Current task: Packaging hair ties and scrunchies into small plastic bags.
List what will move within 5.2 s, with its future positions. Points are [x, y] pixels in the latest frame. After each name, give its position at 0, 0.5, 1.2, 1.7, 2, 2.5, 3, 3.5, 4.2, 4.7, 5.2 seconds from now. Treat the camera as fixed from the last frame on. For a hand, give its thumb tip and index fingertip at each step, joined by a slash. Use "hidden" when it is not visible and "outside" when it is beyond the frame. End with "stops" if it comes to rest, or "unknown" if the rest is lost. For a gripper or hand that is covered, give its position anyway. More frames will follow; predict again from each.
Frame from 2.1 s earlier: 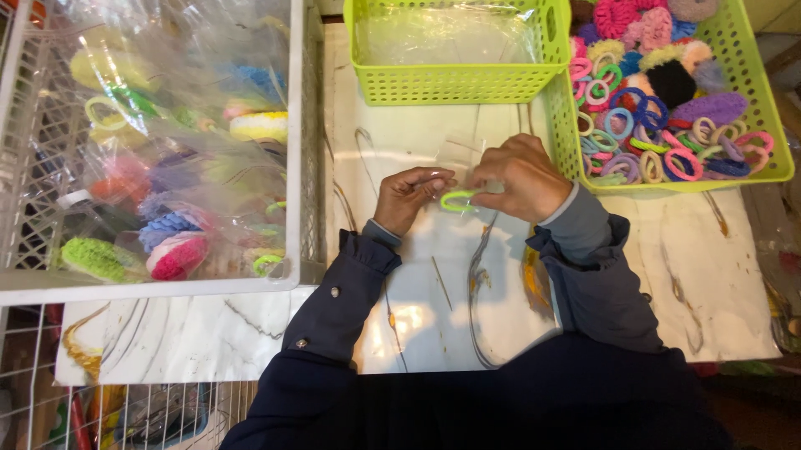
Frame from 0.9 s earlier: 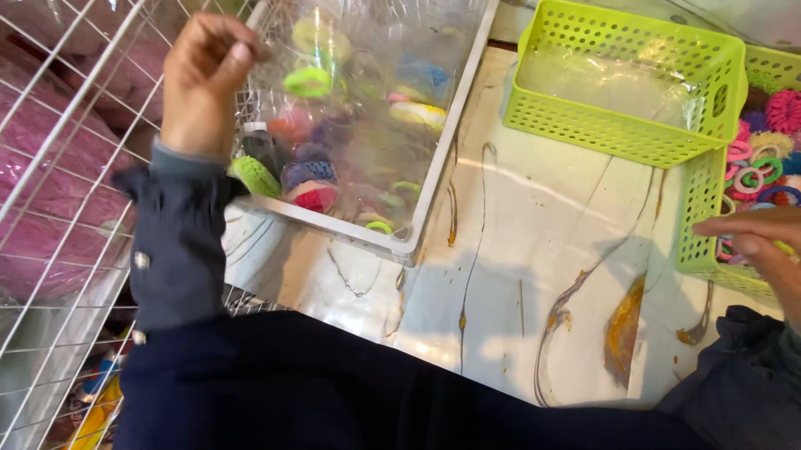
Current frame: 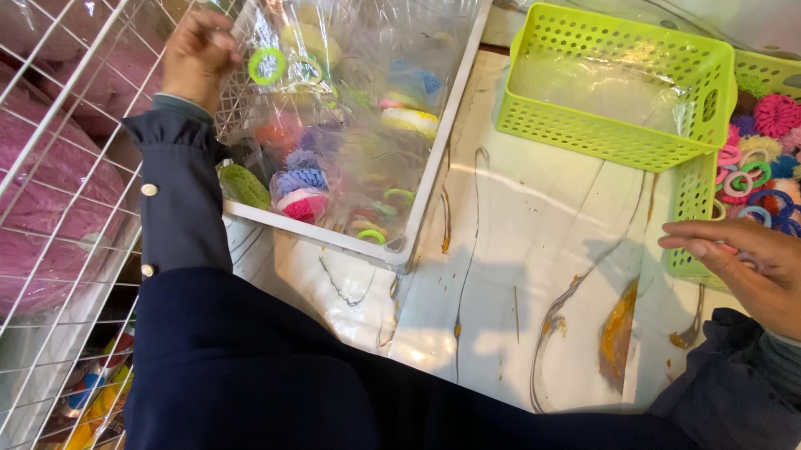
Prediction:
neon green hair tie: [267, 66] [296, 85] [301, 88] [293, 82] stops
small clear plastic bag: [273, 42] [299, 59] [307, 67] [302, 62] stops
small clear plastic bag: hidden hidden hidden hidden hidden hidden hidden hidden [583, 217] [569, 184] [578, 206]
left hand: [224, 34]/[215, 20] [267, 74]/[257, 37] [302, 91]/[306, 35] [299, 99]/[307, 50] [293, 91]/[298, 45] [293, 115]/[302, 109] [518, 184]/[527, 176] [505, 176]/[515, 174] [512, 164]/[549, 184] [542, 214]/[548, 177] [545, 209]/[556, 193]
right hand: [697, 244]/[675, 227] [687, 247]/[665, 231] [690, 247]/[667, 230] [687, 250]/[667, 233] [696, 248]/[675, 231] [702, 243]/[681, 226] [653, 113]/[656, 104] [597, 118]/[610, 98] [597, 218]/[582, 186] [604, 195]/[616, 153] [613, 186]/[609, 181]

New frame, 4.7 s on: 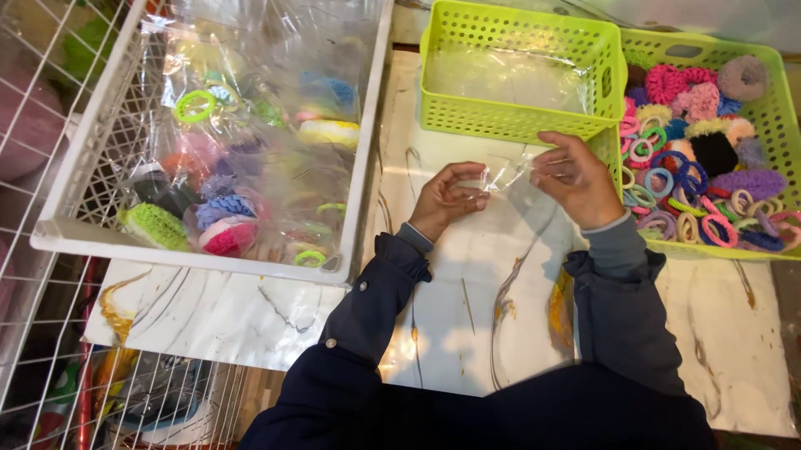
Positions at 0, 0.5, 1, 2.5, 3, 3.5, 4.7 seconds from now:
lavender hair tie: hidden hidden hidden [678, 163] [531, 197] [517, 212] [499, 234]
small clear plastic bag: [503, 175] [516, 194] [514, 192] [512, 195] [514, 205] [519, 208] [505, 210]
left hand: [483, 207]/[483, 170] [485, 202]/[494, 185] [491, 215]/[488, 207] [491, 214]/[487, 201] [497, 225]/[497, 210] [485, 201]/[493, 202] [486, 202]/[495, 196]
right hand: [536, 181]/[540, 140] [543, 172]/[539, 167] [539, 175]/[541, 160] [681, 170]/[691, 168] [541, 202]/[548, 189] [530, 211]/[535, 200] [524, 228]/[520, 217]

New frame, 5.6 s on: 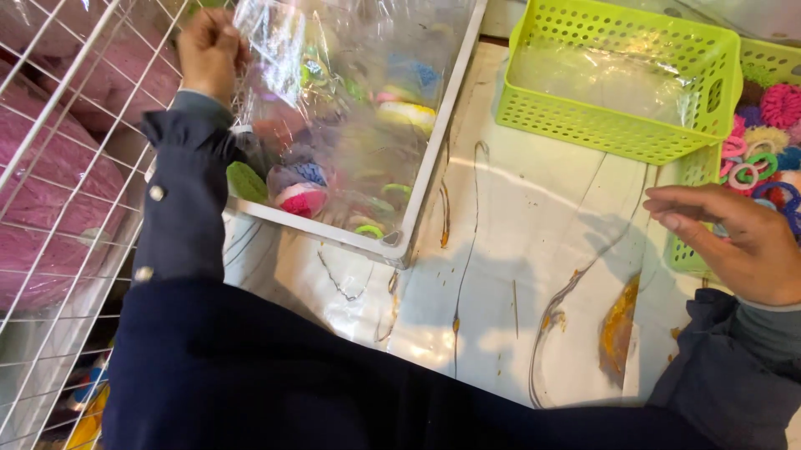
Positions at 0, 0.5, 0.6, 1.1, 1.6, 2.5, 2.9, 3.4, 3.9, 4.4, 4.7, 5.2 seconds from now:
small clear plastic bag: [275, 50] [299, 54] [295, 52] [294, 60] stops
small clear plastic bag: hidden hidden hidden hidden hidden hidden hidden hidden hidden [606, 79] [617, 63] [699, 103]
small clear plastic bag: hidden hidden hidden hidden hidden hidden hidden hidden hidden hidden [623, 66] [588, 144]
left hand: [232, 28]/[235, 24] [316, 75]/[287, 23] [321, 86]/[306, 38] [318, 90]/[311, 47] [306, 78]/[281, 13] [529, 198]/[538, 180] [531, 202]/[539, 184] [530, 202]/[540, 188] [531, 204]/[540, 190] [533, 207]/[541, 192] [532, 204]/[540, 191] [532, 187]/[540, 182]
right hand: [670, 219]/[658, 194] [670, 220]/[659, 192] [668, 222]/[655, 195] [660, 229]/[649, 203] [669, 229]/[655, 202] [665, 129]/[662, 115] [608, 115]/[629, 78] [667, 68]/[671, 71] [594, 106]/[626, 74] [633, 88]/[643, 83] [704, 48]/[708, 45] [760, 83]/[763, 79]

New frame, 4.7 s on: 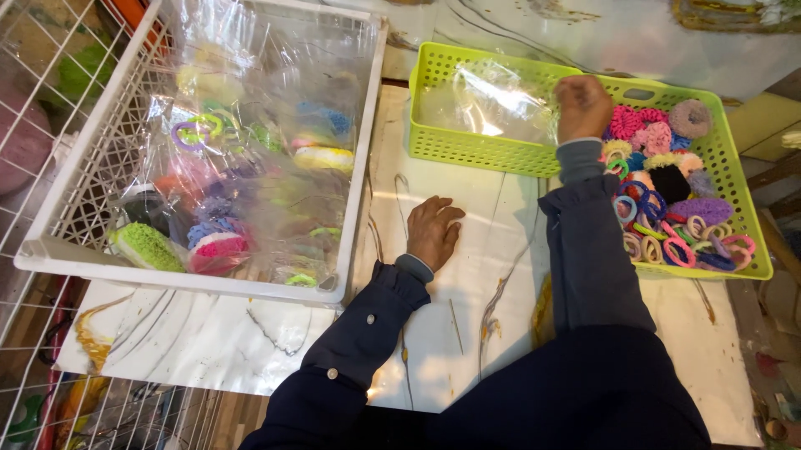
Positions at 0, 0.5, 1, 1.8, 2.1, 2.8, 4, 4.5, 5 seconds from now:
black scrunchie: [670, 184] [670, 184] [670, 184] [670, 184] [670, 184] [668, 188] [518, 202] [521, 201] [500, 219]
small clear plastic bag: [503, 98] [569, 128] [471, 251] [484, 226] [485, 230] [482, 242] [477, 242] [477, 240] [479, 246]
small clear plastic bag: [508, 100] [493, 168] [476, 248] [525, 148] [526, 97] hidden hidden hidden hidden
left hand: [456, 227]/[460, 214] [453, 212]/[460, 206] [458, 224]/[470, 216] [469, 237]/[476, 229] [467, 235]/[470, 223] [466, 239]/[468, 223] [464, 241]/[466, 223] [464, 241]/[466, 226] [463, 239]/[470, 229]
right hand: [565, 84]/[567, 81] [608, 111]/[609, 107] [510, 200]/[504, 199] [544, 149]/[536, 140] [551, 110]/[548, 99] [667, 180]/[675, 173] [509, 218]/[519, 190] [510, 226]/[508, 194] [500, 238]/[505, 216]

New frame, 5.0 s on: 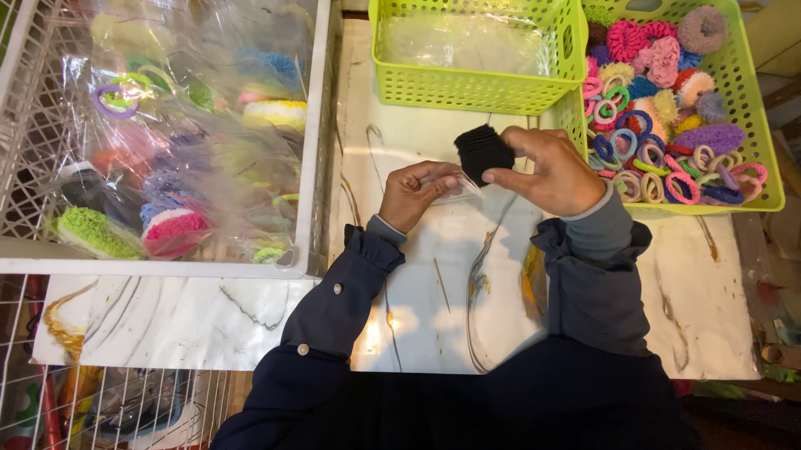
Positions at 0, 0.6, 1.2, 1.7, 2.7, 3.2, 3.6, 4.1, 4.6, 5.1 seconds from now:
black scrunchie: [483, 154] [479, 153] [466, 174] [474, 182] [460, 237] [456, 231] [124, 307] [70, 125] [109, 139] [95, 133]
small clear plastic bag: [468, 188] [465, 192] [462, 203] [469, 208] [461, 222] [461, 201] [43, 321] [74, 85] [104, 92] [99, 100]
left hand: [451, 181]/[458, 170] [452, 183]/[462, 171] [464, 203]/[468, 178] [458, 196]/[464, 167] [463, 216]/[475, 190] [453, 207]/[455, 199] [170, 223]/[150, 204] [56, 60]/[21, 43] [130, 102]/[59, 39] [153, 106]/[101, 54]
right hand: [487, 176]/[492, 150] [489, 176]/[499, 156] [483, 176]/[474, 151] [492, 188]/[482, 161] [486, 222]/[460, 202] [558, 210]/[531, 180] [643, 150]/[621, 127] [615, 147]/[591, 129] [608, 147]/[585, 129] [584, 165]/[564, 142]

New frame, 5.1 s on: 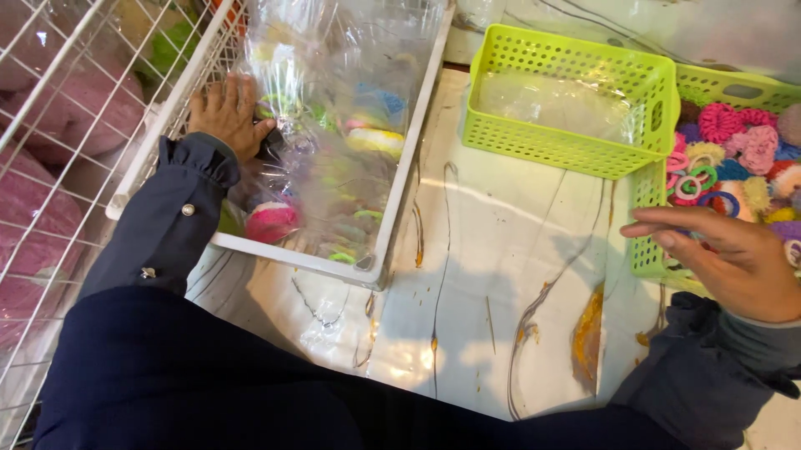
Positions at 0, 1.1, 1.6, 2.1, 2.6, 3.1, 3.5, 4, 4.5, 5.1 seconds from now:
small clear plastic bag: hidden hidden hidden [585, 97] [618, 135] [529, 195] [539, 233] [546, 225] [557, 238] [570, 252]
left hand: [273, 119]/[245, 73] [543, 257]/[555, 237] [514, 219]/[522, 206] [512, 219]/[526, 210] [534, 216]/[538, 200] [508, 206]/[512, 207] [488, 191]/[529, 223] [521, 230]/[524, 226] [532, 236]/[538, 236] [538, 245]/[559, 238]
right hand: [664, 236]/[645, 211] [625, 222]/[609, 204] [589, 103]/[600, 88] [582, 113]/[609, 85] [628, 146]/[643, 139] [569, 207]/[568, 200] [582, 220]/[580, 219] [579, 224]/[568, 225] [588, 225]/[584, 215] [571, 233]/[572, 221]

